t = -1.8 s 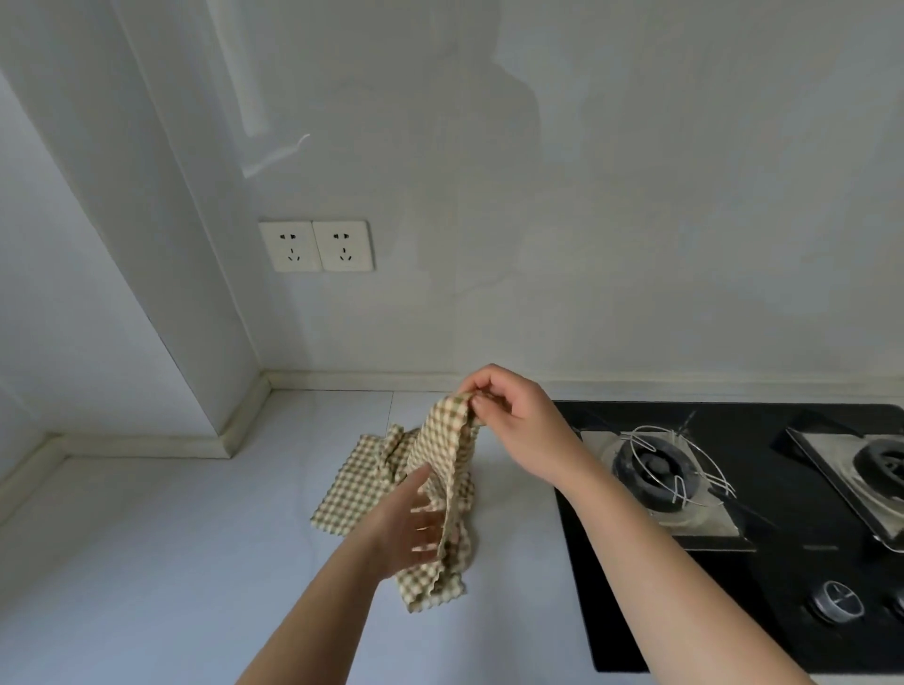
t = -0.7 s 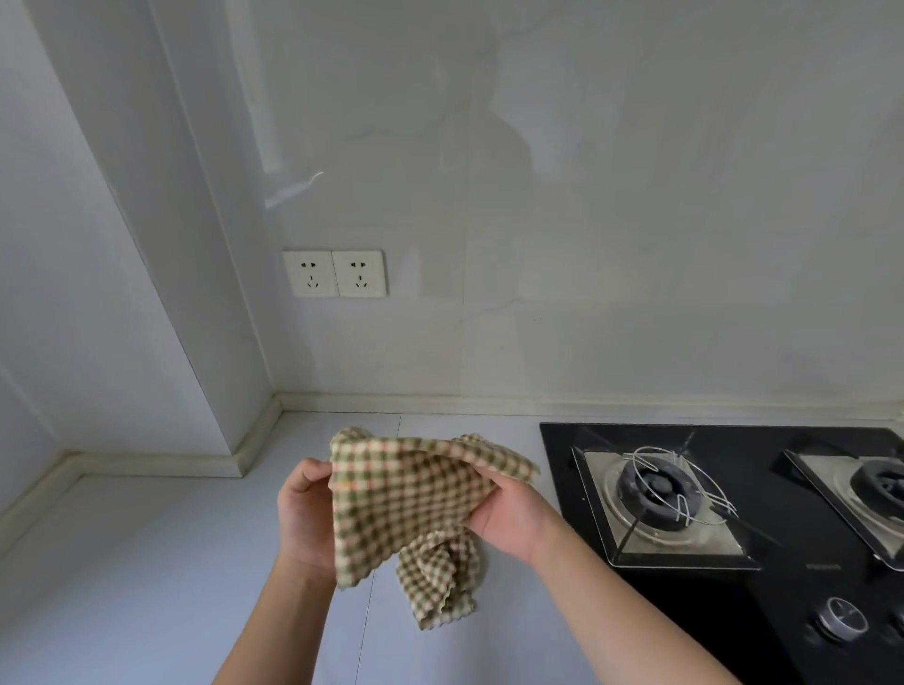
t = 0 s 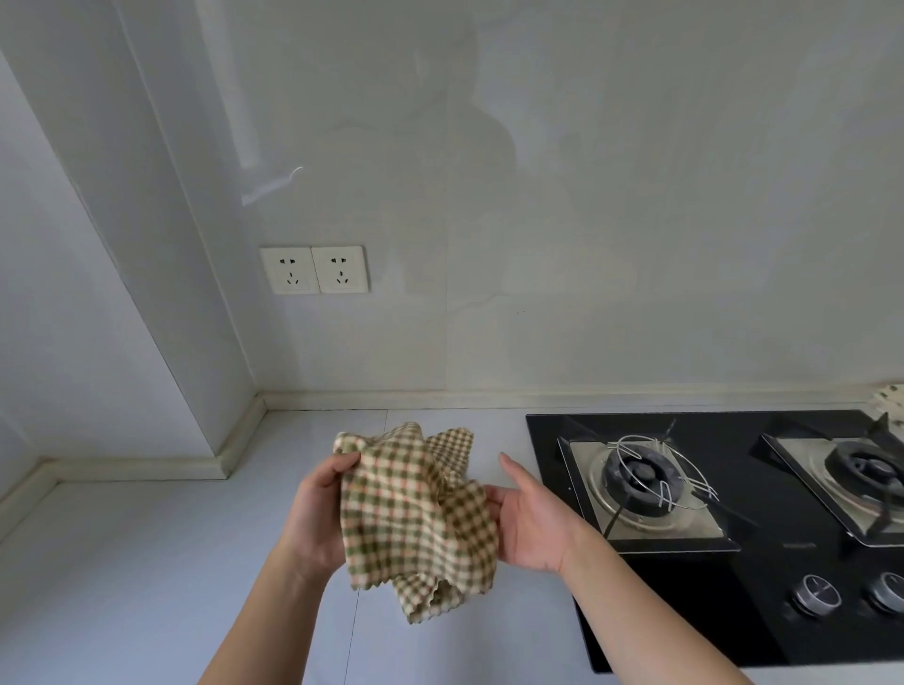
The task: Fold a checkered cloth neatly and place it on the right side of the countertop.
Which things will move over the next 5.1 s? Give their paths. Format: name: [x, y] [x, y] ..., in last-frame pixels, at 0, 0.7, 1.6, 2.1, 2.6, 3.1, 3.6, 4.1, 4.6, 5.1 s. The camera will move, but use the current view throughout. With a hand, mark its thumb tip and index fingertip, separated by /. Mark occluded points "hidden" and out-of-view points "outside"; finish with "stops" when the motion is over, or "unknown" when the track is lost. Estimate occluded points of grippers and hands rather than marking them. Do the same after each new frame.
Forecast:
green and beige checkered cloth: [411, 511] [409, 523] [412, 514] [433, 508] [422, 495] [428, 501] [422, 522] [435, 493] [434, 500] [442, 518]
left hand: [378, 472]/[404, 459] [350, 487]/[349, 489] [436, 477]/[419, 463] [418, 474]/[417, 457] [405, 442]/[409, 450] [391, 427]/[409, 434] [401, 466]/[398, 490] [387, 467]/[397, 488] [423, 505]/[415, 501] [422, 487]/[425, 469]
right hand: [491, 457]/[455, 500] [482, 473]/[471, 476] [440, 482]/[430, 475] [449, 458]/[440, 452] [463, 432]/[454, 439] [445, 468]/[437, 467] [452, 480]/[438, 477] [481, 466]/[473, 476] [450, 478]/[432, 428] [464, 475]/[459, 471]

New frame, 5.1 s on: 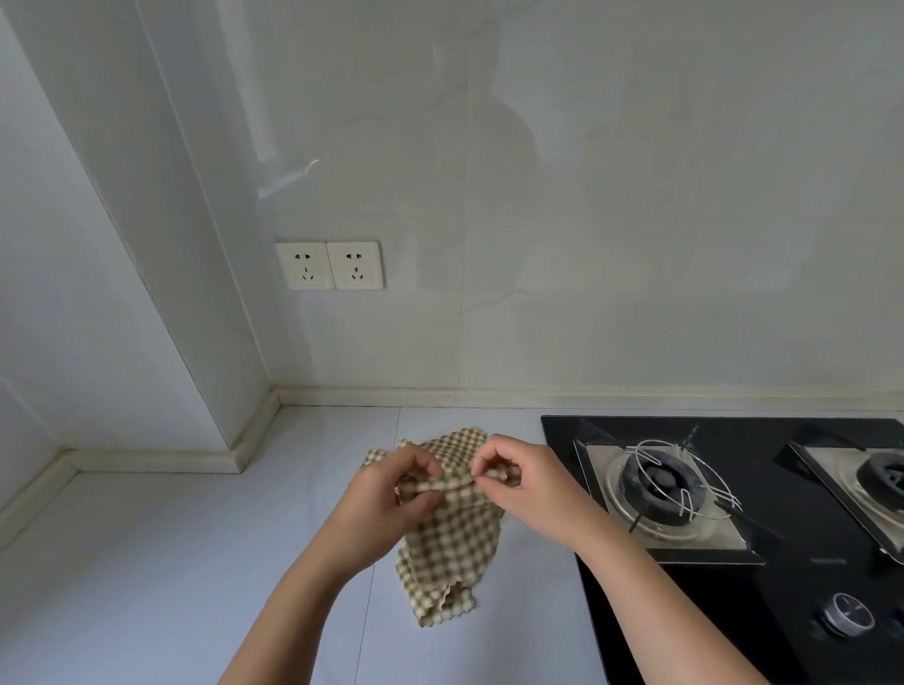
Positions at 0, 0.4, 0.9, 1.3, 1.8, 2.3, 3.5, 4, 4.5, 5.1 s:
green and beige checkered cloth: [456, 525] [442, 530] [462, 520] [463, 516] [464, 473] [464, 470] [566, 473] [866, 502] outside outside
left hand: [436, 493]/[440, 474] [430, 491]/[434, 486] [436, 513]/[426, 510] [422, 525]/[415, 506] [433, 459]/[423, 434] [444, 426]/[450, 436] [554, 446]/[550, 447] [823, 447]/[815, 460] outside outside
right hand: [480, 482]/[475, 478] [473, 506]/[476, 501] [501, 490]/[500, 496] [504, 482]/[506, 487] [500, 440]/[499, 439] [493, 430]/[478, 425] [593, 423]/[580, 433] [869, 448]/[850, 470] outside outside

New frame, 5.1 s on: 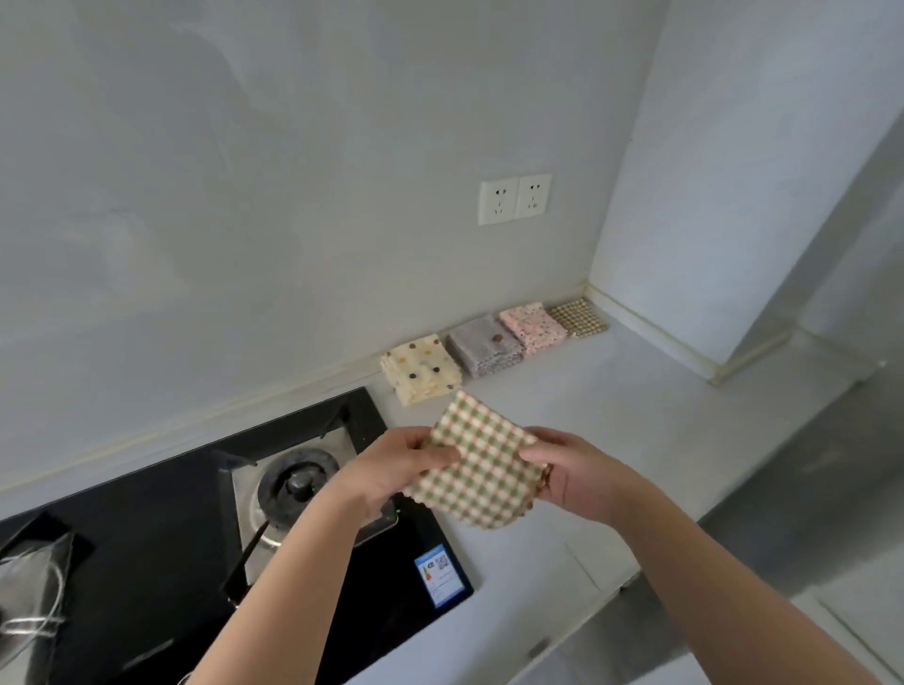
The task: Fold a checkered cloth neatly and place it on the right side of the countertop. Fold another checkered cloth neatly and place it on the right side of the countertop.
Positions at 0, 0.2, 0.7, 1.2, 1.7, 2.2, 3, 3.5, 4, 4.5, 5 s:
green and beige checkered cloth: [480, 462] [523, 442] [593, 348] [581, 312] [576, 308] [577, 307] [577, 321] [577, 321] hidden hidden hidden
left hand: [460, 456]/[462, 450] [513, 413]/[502, 415] [565, 337]/[572, 342] [560, 309]/[556, 312] [567, 317]/[544, 304] [580, 327]/[570, 305] [380, 585]/[384, 551] outside/[135, 662] outside outside outside
right hand: [515, 453]/[500, 440] [528, 401]/[520, 409] [598, 332]/[591, 344] [590, 298]/[589, 309] [583, 302]/[581, 305] [591, 314]/[583, 307] [443, 514]/[420, 493] [234, 586]/[212, 578] outside outside outside

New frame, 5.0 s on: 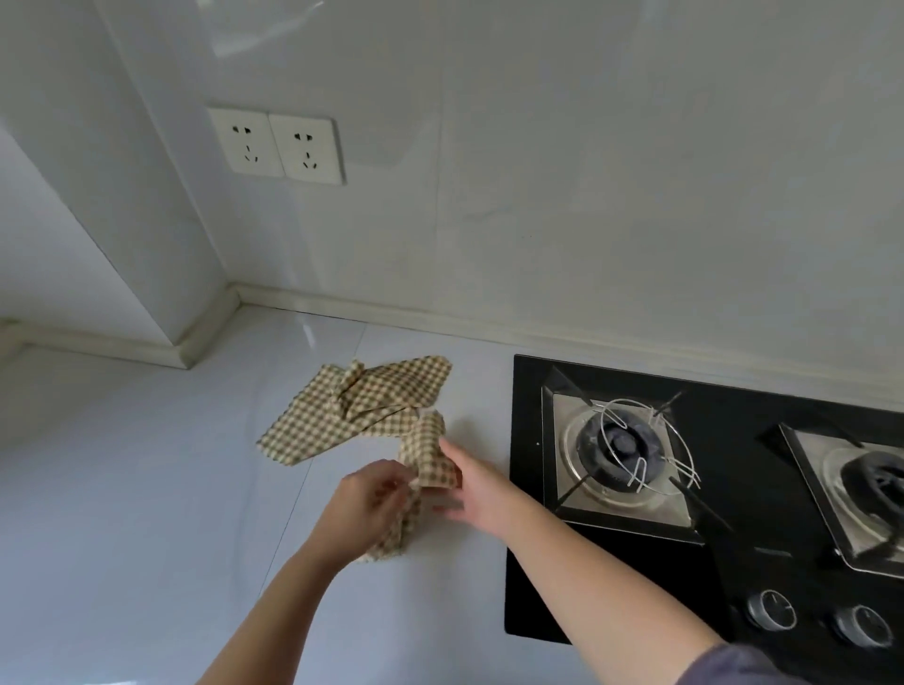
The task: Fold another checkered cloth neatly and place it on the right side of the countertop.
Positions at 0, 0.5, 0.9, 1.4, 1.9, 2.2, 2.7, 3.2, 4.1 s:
green and beige checkered cloth: [420, 469] [432, 480] [412, 466] [407, 490] [389, 475] [386, 447] [380, 461] [364, 470] [331, 479]
left hand: [405, 488]/[415, 487] [409, 489]/[426, 444] [365, 489]/[381, 470] [333, 486]/[359, 500] [307, 440]/[327, 442] [291, 411]/[287, 414] [316, 425]/[306, 437] [320, 463]/[314, 426] [336, 432]/[323, 430]
right hand: [430, 446]/[421, 459] [433, 430]/[421, 423] [462, 413]/[449, 414] [447, 406]/[440, 406] [449, 429]/[454, 417] [460, 442]/[486, 402] [448, 454]/[455, 427] [382, 424]/[370, 425] [389, 438]/[366, 420]

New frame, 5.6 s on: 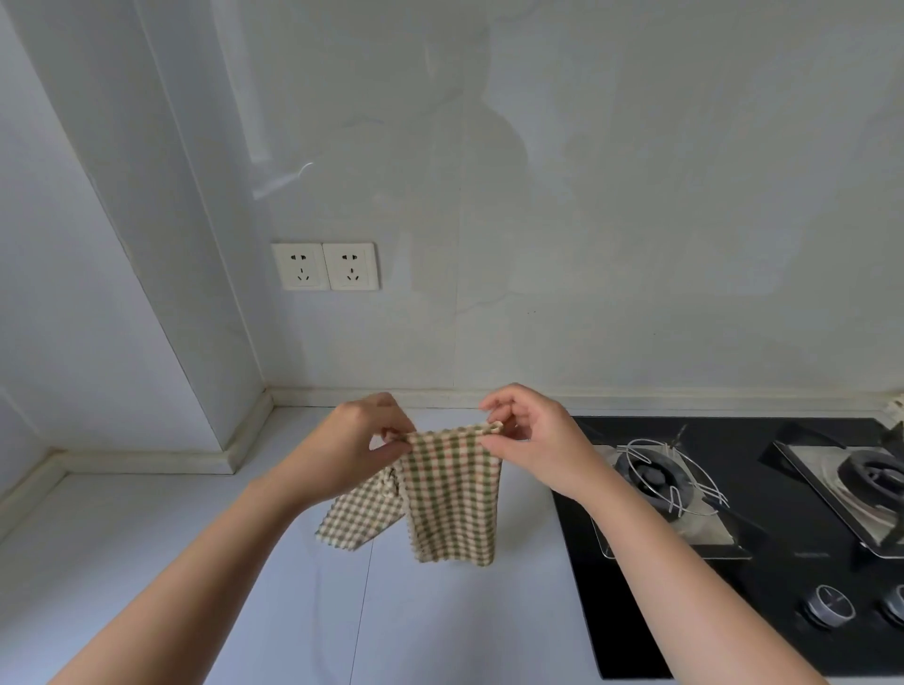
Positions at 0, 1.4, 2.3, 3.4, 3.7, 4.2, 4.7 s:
green and beige checkered cloth: [451, 493] [456, 527] [444, 494] [445, 521] [458, 523] [469, 507] [477, 501]
left hand: [410, 443]/[417, 437] [431, 470]/[440, 477] [407, 496]/[416, 477] [447, 488]/[450, 484] [445, 507]/[429, 492] [435, 498]/[432, 487] [445, 492]/[420, 482]
right hand: [482, 438]/[480, 417] [480, 470]/[464, 480] [488, 440]/[469, 479] [487, 493]/[488, 490] [493, 485]/[501, 492] [503, 471]/[512, 475] [510, 470]/[521, 473]

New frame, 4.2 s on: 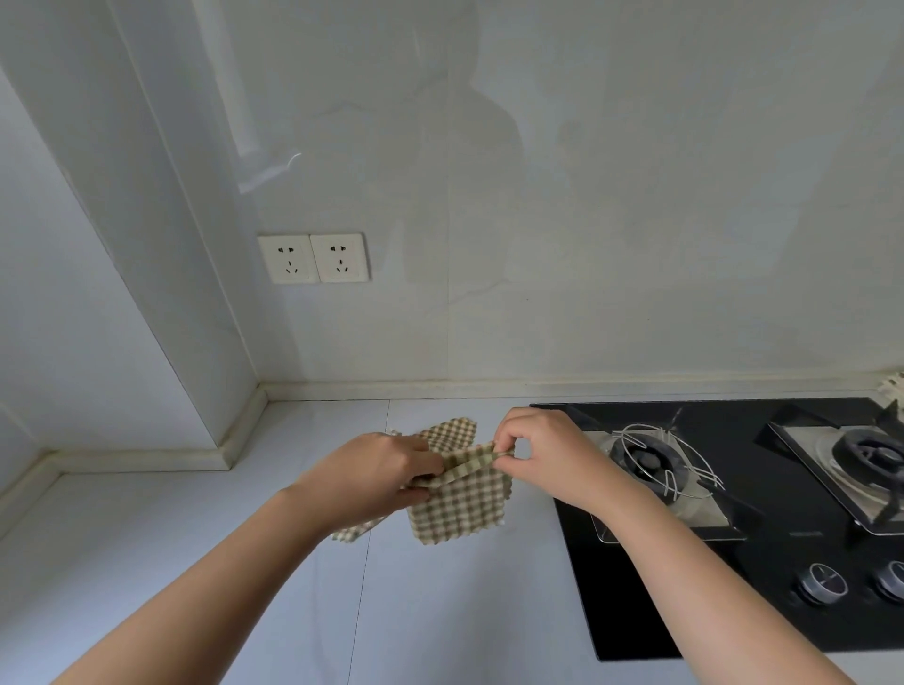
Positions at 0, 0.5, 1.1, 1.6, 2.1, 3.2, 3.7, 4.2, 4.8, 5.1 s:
green and beige checkered cloth: [462, 497] [470, 490] [494, 457] [613, 451] outside outside outside outside outside outside
left hand: [428, 489]/[425, 478] [437, 483]/[413, 473] [470, 444]/[462, 402] [600, 442]/[589, 439] outside outside outside outside outside outside
right hand: [496, 460]/[504, 464] [503, 459]/[513, 461] [529, 426]/[527, 424] [635, 430]/[623, 425] outside outside outside outside outside outside

